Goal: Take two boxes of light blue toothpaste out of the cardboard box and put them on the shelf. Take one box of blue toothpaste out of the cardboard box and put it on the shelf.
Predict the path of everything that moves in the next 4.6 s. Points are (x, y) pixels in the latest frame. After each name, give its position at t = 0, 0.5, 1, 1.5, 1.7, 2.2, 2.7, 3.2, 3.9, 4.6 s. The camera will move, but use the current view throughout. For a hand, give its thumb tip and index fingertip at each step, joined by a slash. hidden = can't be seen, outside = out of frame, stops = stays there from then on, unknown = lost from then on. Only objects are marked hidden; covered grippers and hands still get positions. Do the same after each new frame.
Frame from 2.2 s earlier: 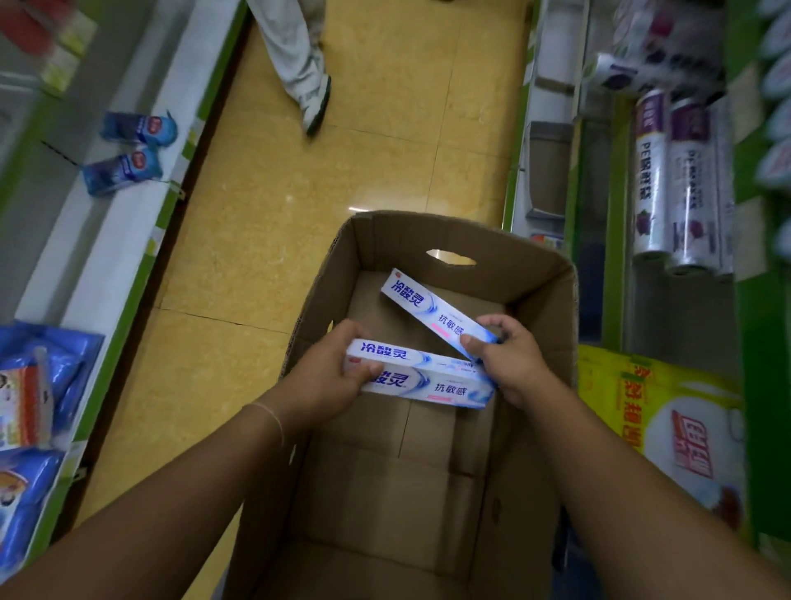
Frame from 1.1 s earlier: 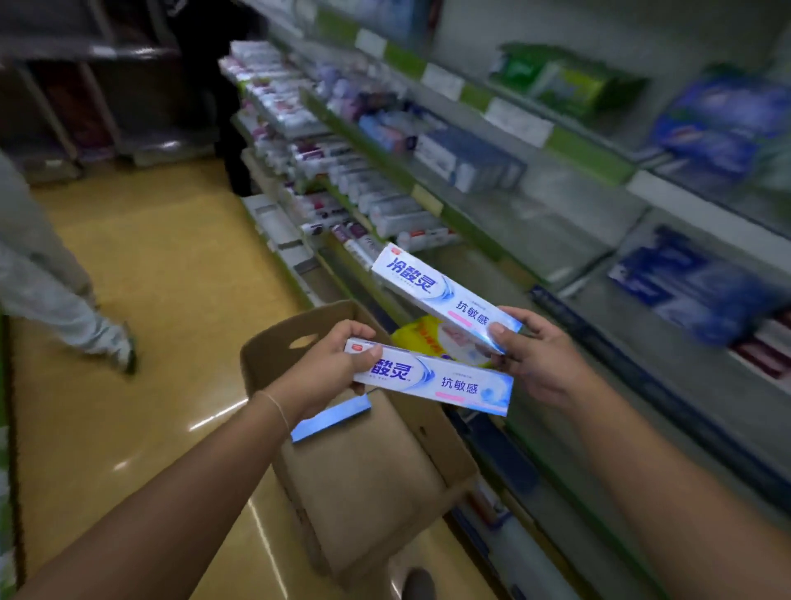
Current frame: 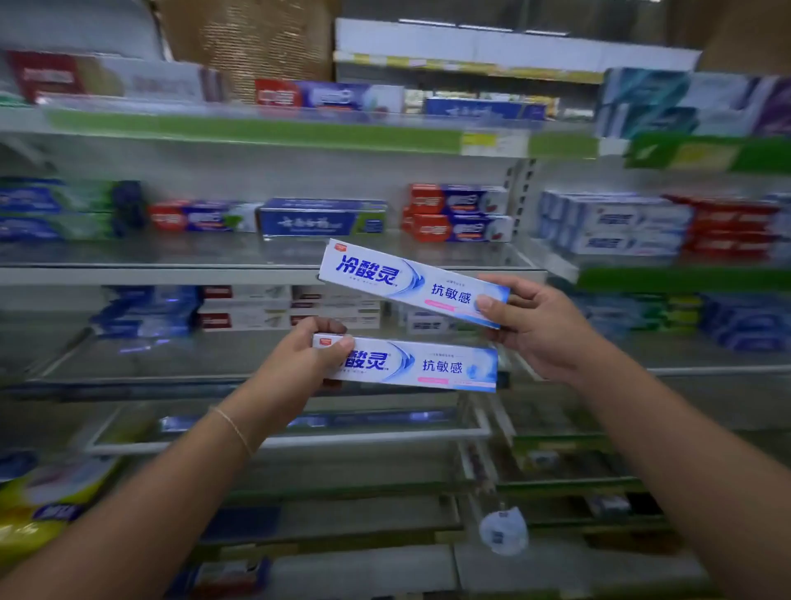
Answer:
white and light blue toothpaste box: (405, 362) (600, 327) (615, 245) (628, 227) (642, 228) (667, 237) (670, 244) (663, 245) (651, 245) hidden
white and light blue toothpaste box: (414, 283) (656, 274) (701, 221) (691, 211) (697, 205) (704, 201) (665, 218) (645, 223) (651, 219) hidden
left hand: (350, 341)/(348, 336) (535, 300)/(533, 297) (567, 227)/(564, 226) (583, 210)/(574, 208) (593, 214)/(585, 211) (617, 228)/(589, 221) (617, 244)/(582, 228) (611, 245)/(572, 222) (594, 231)/(566, 213) (392, 230)/(376, 234)
right hand: (475, 306)/(471, 287) (736, 309)/(731, 290) (779, 244)/(759, 233) (753, 229)/(741, 216) (759, 218)/(748, 211) (770, 211)/(728, 200) (704, 221)/(707, 205) (684, 221)/(688, 205) (672, 220)/(663, 202) (430, 234)/(421, 214)

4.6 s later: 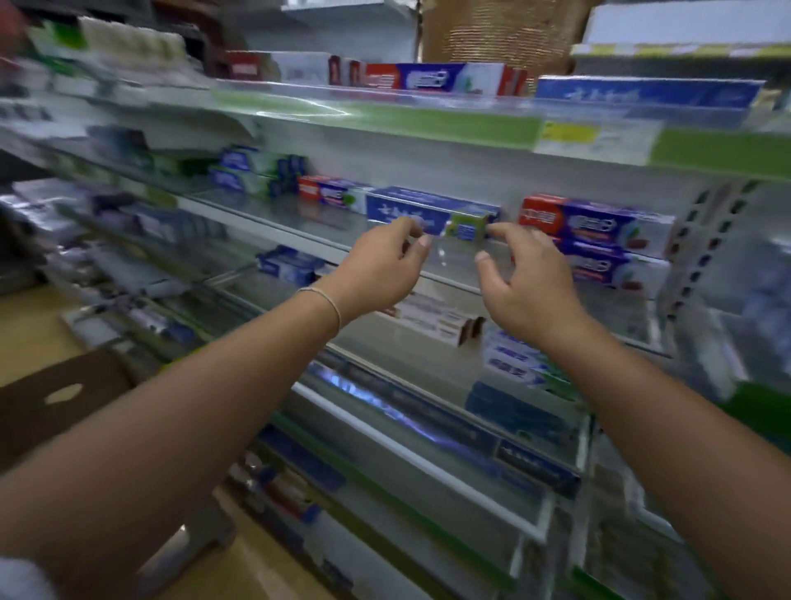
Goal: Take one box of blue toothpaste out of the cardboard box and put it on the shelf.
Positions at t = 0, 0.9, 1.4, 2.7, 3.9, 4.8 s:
blue Crest toothpaste box: hidden (87, 433) (87, 433) (80, 444) (81, 390) (105, 280)
left hand: (427, 235)/(421, 237) (69, 258)/(74, 262) (13, 309)/(10, 312) (48, 456)/(35, 452) outside (51, 272)/(58, 284)
right hand: (480, 252)/(488, 226) (141, 255)/(147, 240) (101, 298)/(101, 290) (127, 438)/(119, 429) (114, 374)/(108, 380) (159, 265)/(148, 274)

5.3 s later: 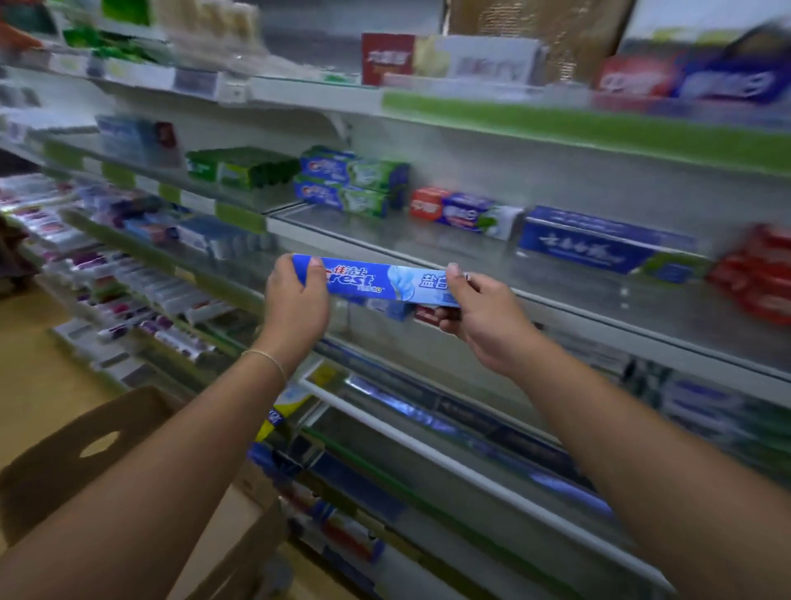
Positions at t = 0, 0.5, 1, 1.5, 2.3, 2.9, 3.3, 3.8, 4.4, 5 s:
blue Crest toothpaste box: (377, 281) outside outside hidden hidden hidden hidden outside outside outside
left hand: (315, 254)/(314, 272) (730, 330)/(681, 343) outside unknown
right hand: (447, 268)/(435, 287) outside unknown

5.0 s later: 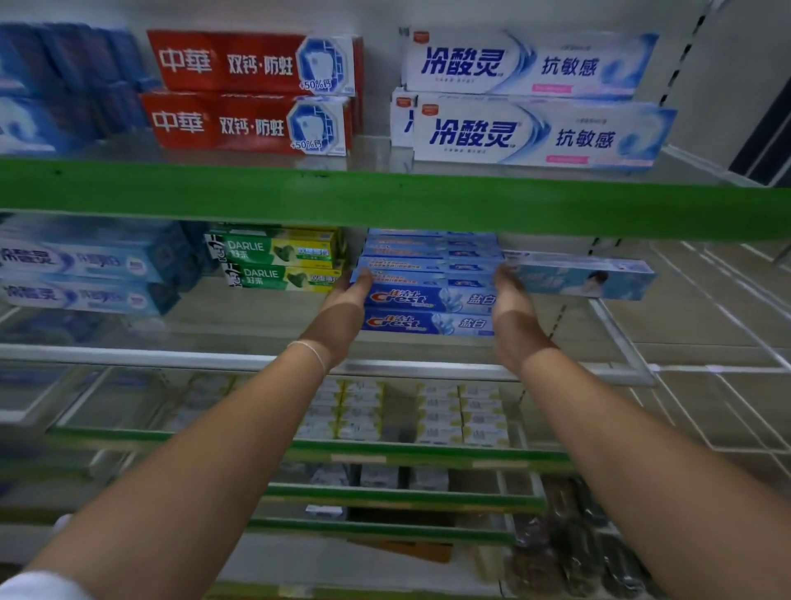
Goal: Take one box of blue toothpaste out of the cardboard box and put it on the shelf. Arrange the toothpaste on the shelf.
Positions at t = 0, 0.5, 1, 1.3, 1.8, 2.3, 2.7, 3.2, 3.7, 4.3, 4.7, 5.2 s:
blue Crest toothpaste box: (426, 297) (428, 295) (429, 294) (431, 294) (441, 296) (441, 296) (441, 296) (428, 295) (403, 292) stops
stack of green Darlie toothpaste boxes: (277, 259) (277, 259) (277, 259) (277, 259) (277, 259) (277, 259) (277, 259) (277, 259) (277, 259) (274, 256) (290, 256) (301, 254)
left hand: (365, 269)/(370, 277) (376, 254)/(373, 262) (372, 253)/(386, 261) (377, 255)/(382, 256) (399, 251)/(380, 244) (414, 250)/(386, 251) (385, 228)/(370, 239) (364, 260)/(367, 280) (275, 265)/(282, 259) (221, 250)/(212, 244) (226, 221)/(239, 238) (229, 223)/(237, 234)
right hand: (499, 265)/(496, 270) (496, 252)/(493, 258) (493, 242)/(480, 250) (497, 238)/(483, 253) (532, 264)/(572, 258) (540, 267)/(565, 254) (528, 251)/(519, 262) (489, 268)/(489, 273) (405, 236)/(425, 236) (284, 244)/(324, 230) (328, 226)/(340, 231) (336, 229)/(342, 236)

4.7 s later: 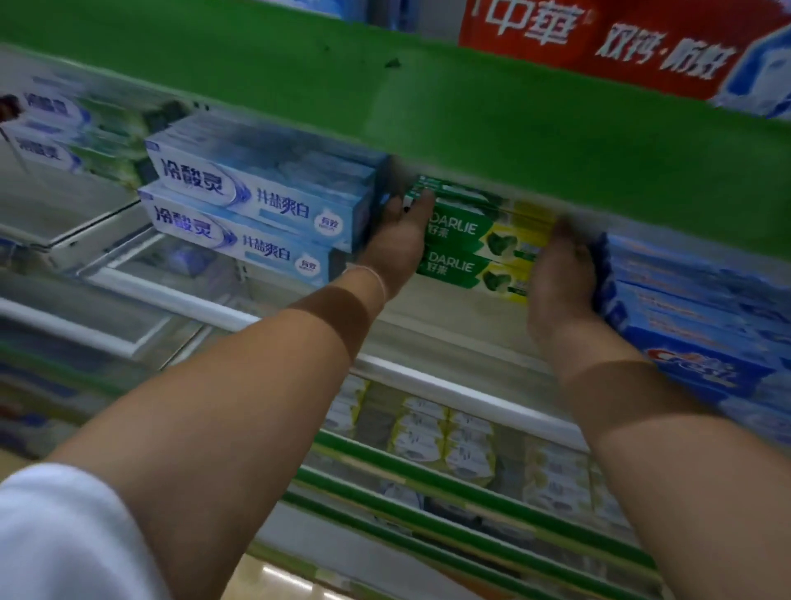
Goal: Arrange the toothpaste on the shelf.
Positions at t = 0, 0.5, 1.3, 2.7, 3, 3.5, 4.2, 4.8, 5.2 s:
stack of green Darlie toothpaste boxes: (480, 245) (493, 246) (493, 244) (403, 221) stops
stack of pale blue toothpaste boxes: (253, 208) (253, 208) (253, 208) (298, 211) (296, 210) (302, 212) (309, 204) (298, 210) (298, 210)
left hand: (443, 186)/(424, 207) (439, 188)/(427, 203) (436, 225)/(411, 212) (165, 119)/(195, 148) (167, 114)/(211, 145) (150, 95)/(218, 143) (163, 99)/(237, 143) (160, 121)/(157, 125) outside/(22, 79)
right hand: (562, 222)/(556, 229) (569, 229)/(556, 236) (557, 250)/(591, 254) (354, 170)/(346, 183) (338, 151)/(347, 185) (361, 157)/(339, 174) (385, 153)/(330, 154) (374, 192)/(368, 176) (108, 88)/(161, 127)

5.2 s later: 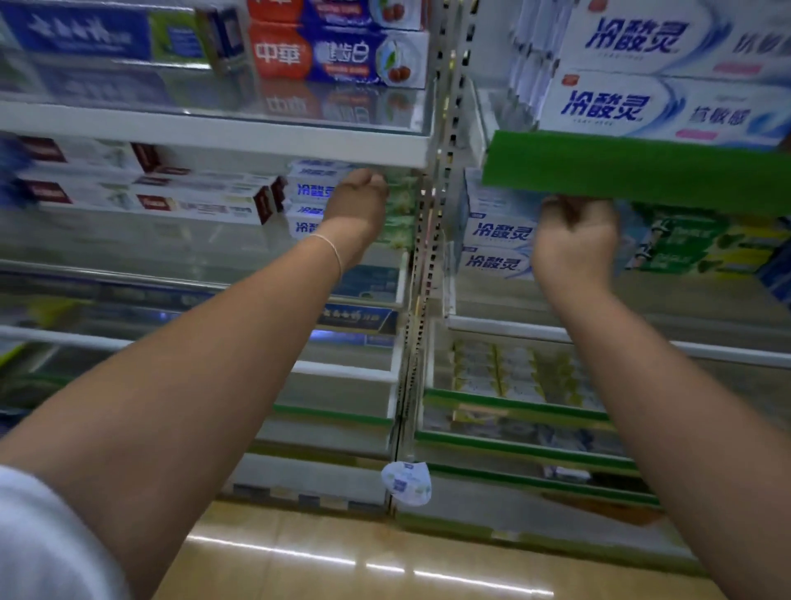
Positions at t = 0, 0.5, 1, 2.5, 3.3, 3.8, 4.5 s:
stack of white and green toothpaste boxes: (315, 204) (315, 204) (354, 203) (342, 204) (346, 208) (319, 199) (319, 199)
left hand: (380, 184)/(393, 190) (279, 183)/(293, 191) (278, 170)/(297, 188) (275, 169)/(287, 193) (271, 171)/(285, 188) (271, 166)/(282, 175) outside
right hand: (549, 198)/(541, 212) (406, 202)/(414, 182) (409, 192)/(427, 190) (400, 170)/(396, 179) (406, 179)/(415, 178) (355, 185)/(352, 186) (341, 2)/(326, 2)

